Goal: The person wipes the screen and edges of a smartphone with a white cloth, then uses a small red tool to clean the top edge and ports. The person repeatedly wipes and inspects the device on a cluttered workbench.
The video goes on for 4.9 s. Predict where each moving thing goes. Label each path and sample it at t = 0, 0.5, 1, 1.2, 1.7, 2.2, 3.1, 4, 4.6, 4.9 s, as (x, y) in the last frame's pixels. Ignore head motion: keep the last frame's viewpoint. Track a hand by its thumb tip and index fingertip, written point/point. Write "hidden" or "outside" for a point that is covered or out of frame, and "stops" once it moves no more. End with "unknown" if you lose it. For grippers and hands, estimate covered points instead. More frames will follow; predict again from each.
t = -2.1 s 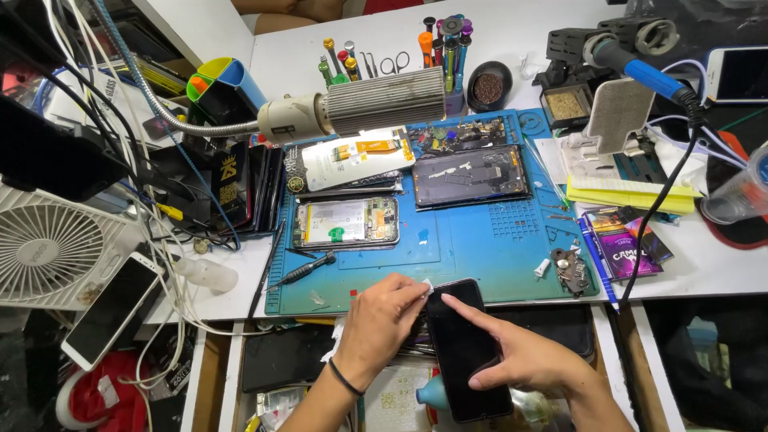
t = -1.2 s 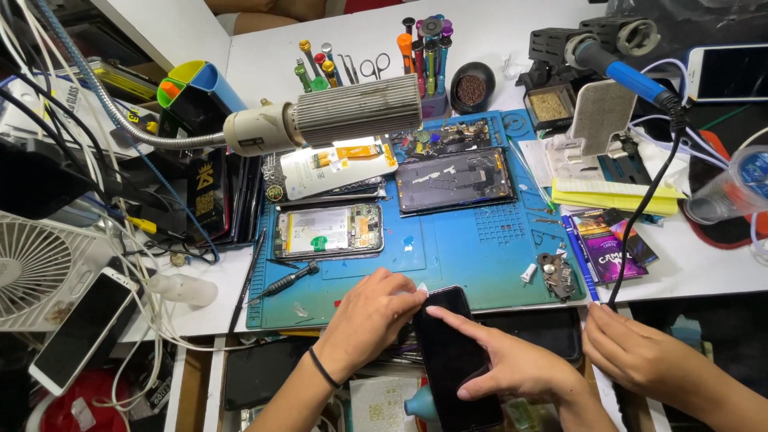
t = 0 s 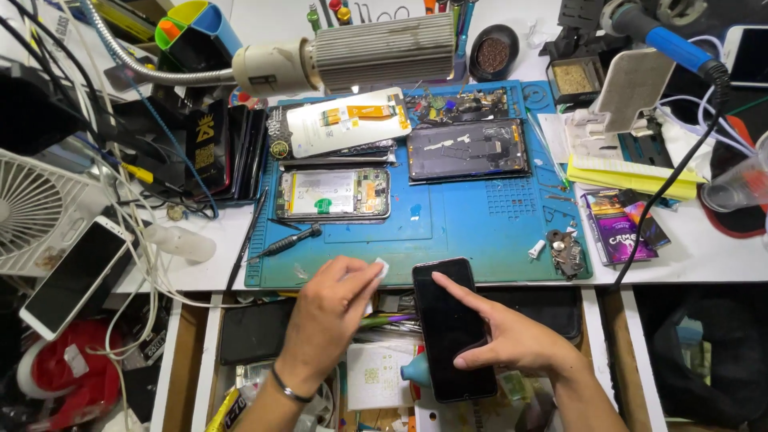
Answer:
white cloth: (378, 271) (405, 317) (410, 299) (414, 355) (378, 259) (387, 280) (438, 260) (444, 259) (448, 258) (372, 251)
left hand: (379, 284)/(383, 269) (415, 326)/(422, 303) (419, 307)/(422, 288) (421, 370)/(424, 353) (377, 269)/(380, 255) (392, 260)/(403, 250) (431, 270)/(437, 260) (468, 276)/(457, 278) (437, 271)/(446, 255) (375, 254)/(384, 245)
right hand: (453, 363)/(434, 275) (450, 363)/(438, 271) (445, 365)/(438, 271) (446, 363)/(437, 273) (449, 362)/(433, 275) (455, 358)/(434, 278) (460, 358)/(440, 305) (456, 370)/(443, 304) (454, 369)/(444, 299) (448, 356)/(438, 286)

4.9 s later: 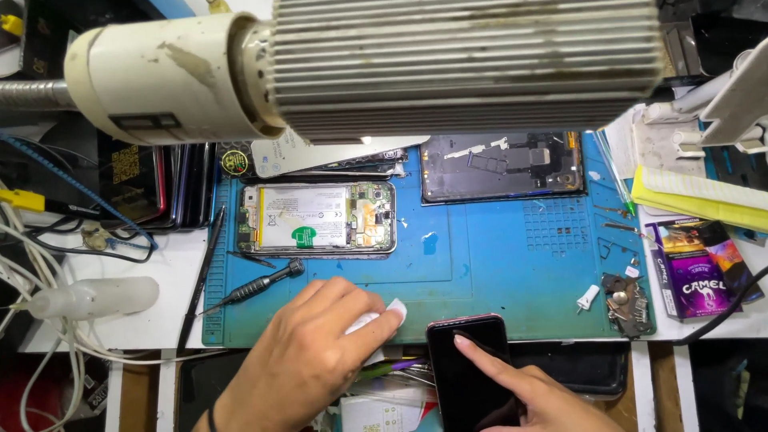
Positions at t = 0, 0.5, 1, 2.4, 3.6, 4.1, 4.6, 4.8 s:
black smartphone: (473, 382) (476, 383) (475, 392) (478, 417) stops
white cloth: (377, 319) (391, 346) (395, 352) (369, 406) outside outside (359, 405) (359, 405)
left hand: (381, 321)/(395, 312) (396, 346)/(403, 331) (426, 352)/(427, 330) (356, 351)/(349, 341) outside (254, 357)/(249, 385) (204, 326)/(90, 328) (82, 343)/outside

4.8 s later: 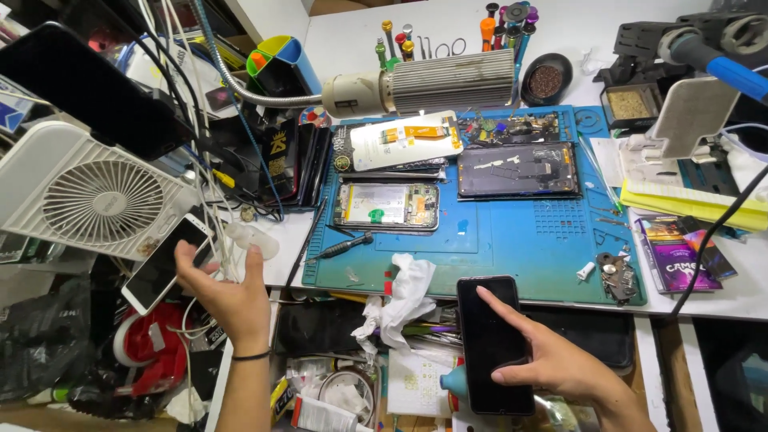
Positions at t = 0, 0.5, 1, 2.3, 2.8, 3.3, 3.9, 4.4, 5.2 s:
white cloth: (407, 294) (407, 294) (417, 239) (381, 268) (381, 268) (381, 268) (381, 268) (381, 268) (394, 255)
translucent squeeze bottle: (253, 239) (253, 239) (253, 239) (253, 239) (293, 263) (395, 352) (389, 352) (254, 234) (258, 231)
left hand: (252, 248)/(183, 243) (370, 286)/(348, 260) (390, 293)/(391, 278) (257, 252)/(200, 241) (314, 261)/(288, 246) (426, 334)/(401, 344) (419, 335)/(388, 345) (268, 242)/(248, 225) (416, 260)/(417, 252)

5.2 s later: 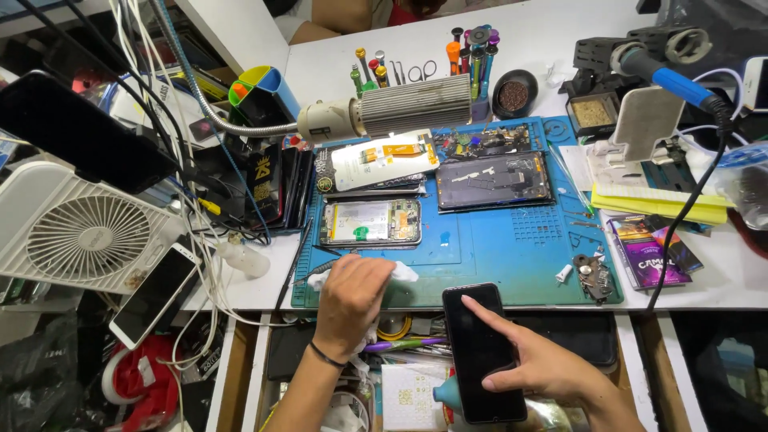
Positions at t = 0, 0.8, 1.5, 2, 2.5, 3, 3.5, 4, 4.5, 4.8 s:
white cloth: (374, 271) (358, 322) (396, 298) (451, 285) (468, 284) (503, 282) (484, 281) (498, 269) (481, 257) (506, 289)
left hand: (397, 275)/(397, 266) (356, 282)/(348, 273) (390, 317)/(390, 301) (445, 299)/(446, 286) (445, 290)/(459, 281) (481, 284)/(494, 279) (469, 285)/(478, 277) (476, 271)/(496, 265) (459, 257)/(471, 254) (490, 292)/(498, 287)
right hand: (481, 383)/(465, 296) (485, 383)/(463, 297) (480, 379)/(461, 297) (483, 379)/(464, 301) (487, 380)/(463, 312) (483, 377)/(466, 311) (486, 380)/(466, 312) (487, 376)/(463, 306) (485, 378)/(460, 305) (485, 380)/(470, 317)

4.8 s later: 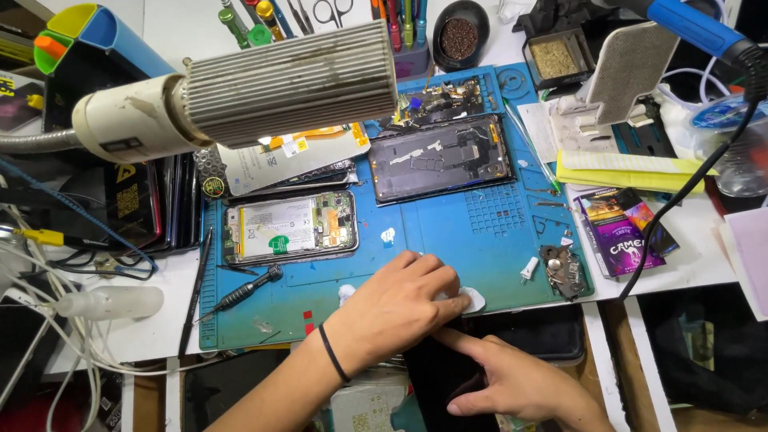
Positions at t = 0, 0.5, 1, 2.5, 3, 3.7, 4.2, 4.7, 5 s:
white cloth: (468, 300) (418, 287) (373, 313) (451, 290) (350, 292) (385, 346) (382, 319) (303, 390) (319, 402)
left hand: (450, 306)/(459, 299) (397, 297)/(411, 287) (363, 330)/(362, 328) (443, 299)/(445, 299) (361, 315)/(362, 293) (383, 382)/(393, 341) (393, 336)/(392, 318) (316, 332)/(306, 329) (346, 420)/(342, 367)
right hand: (451, 407)/(429, 324) (452, 407)/(419, 319) (452, 404)/(418, 315) (453, 411)/(436, 332) (442, 409)/(425, 312) (441, 417)/(418, 310) (439, 418)/(419, 311) (437, 424)/(416, 312) outside/(435, 303)

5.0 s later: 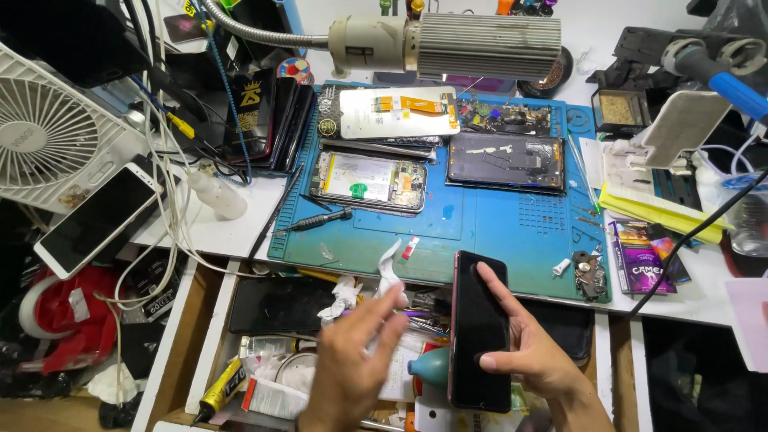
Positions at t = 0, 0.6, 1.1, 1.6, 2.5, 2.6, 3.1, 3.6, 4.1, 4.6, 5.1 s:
black smartphone: (481, 331) (471, 327) (471, 323) (470, 323) (466, 328) (468, 329) (473, 326) (473, 326) (474, 324) (475, 325) (497, 340)
left hand: (404, 322)/(402, 288) (414, 343)/(437, 324) (416, 347)/(430, 320) (417, 348)/(433, 322) (422, 365)/(427, 330) (426, 370)/(431, 330) (426, 368)/(429, 327) (424, 366)/(423, 327) (418, 360)/(408, 310) (423, 365)/(410, 310) (434, 383)/(422, 316)
right hand: (479, 359)/(481, 267) (463, 356)/(475, 263) (460, 352)/(478, 263) (459, 353)/(476, 264) (455, 360)/(468, 271) (460, 362)/(471, 271) (461, 360)/(477, 270) (459, 360)/(477, 269) (460, 358)/(481, 268) (462, 359)/(481, 270) (509, 374)/(506, 266)

